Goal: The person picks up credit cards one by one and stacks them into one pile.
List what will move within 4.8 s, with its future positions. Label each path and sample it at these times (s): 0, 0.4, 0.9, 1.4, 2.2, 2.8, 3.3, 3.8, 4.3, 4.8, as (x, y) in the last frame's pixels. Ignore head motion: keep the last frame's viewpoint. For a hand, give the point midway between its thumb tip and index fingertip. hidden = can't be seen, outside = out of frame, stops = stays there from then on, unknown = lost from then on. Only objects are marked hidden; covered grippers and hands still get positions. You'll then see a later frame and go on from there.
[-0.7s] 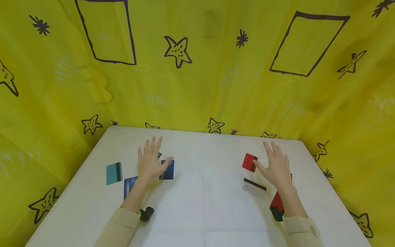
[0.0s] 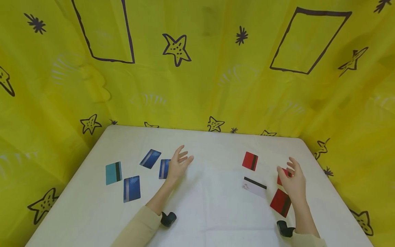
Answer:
left hand: (191, 151) (204, 158) (219, 167) (232, 170) (241, 171) (241, 171) (242, 171) (243, 172) (242, 173) (246, 178)
right hand: (289, 162) (291, 170) (288, 179) (283, 185) (278, 186) (277, 185) (275, 184) (274, 184) (274, 185) (271, 187)

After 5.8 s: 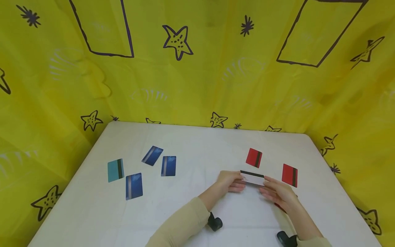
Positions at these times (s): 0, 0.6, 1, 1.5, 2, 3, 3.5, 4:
white card with black stripe: (252, 178) (242, 168) (233, 166) (222, 163) (212, 161) (208, 163) stops
left hand: (247, 176) (236, 167) (227, 164) (215, 163) (206, 161) (201, 163) stops
right hand: (265, 177) (256, 169) (248, 166) (236, 164) (226, 162) (220, 164) stops

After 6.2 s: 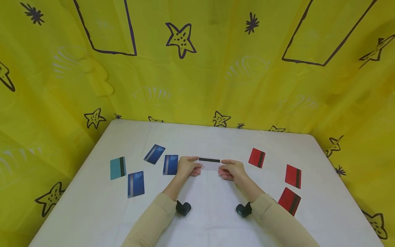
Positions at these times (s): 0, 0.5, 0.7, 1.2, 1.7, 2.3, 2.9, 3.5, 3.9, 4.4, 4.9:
left hand: (203, 161) (206, 157) (210, 152) (223, 147) (235, 147) (243, 149) (249, 150) (249, 152) (246, 152) stops
right hand: (224, 164) (240, 158) (249, 155) (264, 153) (272, 153) (274, 155) (273, 156) (273, 158) (272, 158) (270, 158) (268, 160)

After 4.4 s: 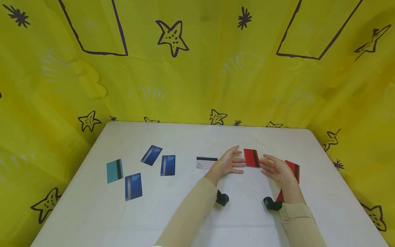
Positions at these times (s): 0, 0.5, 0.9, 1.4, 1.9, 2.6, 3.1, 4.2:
red card with black stripe: (252, 158) (251, 160) (250, 161) (248, 161) (247, 161) (242, 163) (234, 171) (226, 162)
left hand: (244, 150) (244, 152) (247, 156) (247, 160) (246, 161) (237, 158) (228, 161) (220, 158)
right hand: (268, 155) (266, 157) (261, 160) (257, 162) (256, 162) (251, 163) (243, 169) (241, 162)

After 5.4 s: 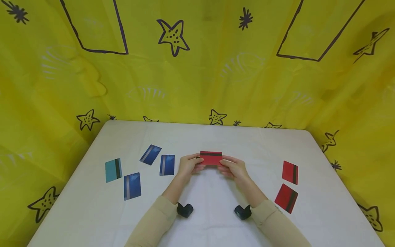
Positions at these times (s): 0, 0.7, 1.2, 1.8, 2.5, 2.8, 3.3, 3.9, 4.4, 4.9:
left hand: (204, 157) (200, 159) (200, 160) (201, 160) (201, 161) (201, 161) (200, 160) (213, 160) (235, 169) (254, 178)
right hand: (224, 159) (219, 162) (219, 163) (219, 163) (219, 163) (219, 163) (220, 162) (237, 161) (260, 168) (286, 178)

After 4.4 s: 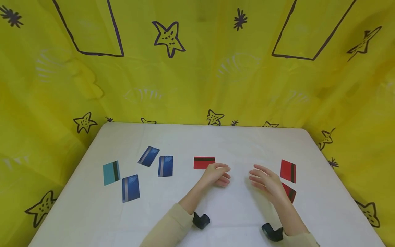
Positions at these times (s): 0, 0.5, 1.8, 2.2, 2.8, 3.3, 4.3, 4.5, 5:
dark red card with black stripe: (289, 193) (289, 193) (289, 193) (286, 197) (281, 195) (276, 193) (267, 179) (264, 175) (255, 168)
left hand: (233, 169) (252, 177) (278, 183) (278, 182) (274, 181) (276, 186) (266, 184) (263, 180) (256, 173)
right hand: (258, 167) (284, 176) (315, 198) (312, 197) (307, 195) (302, 195) (285, 183) (279, 181) (267, 177)

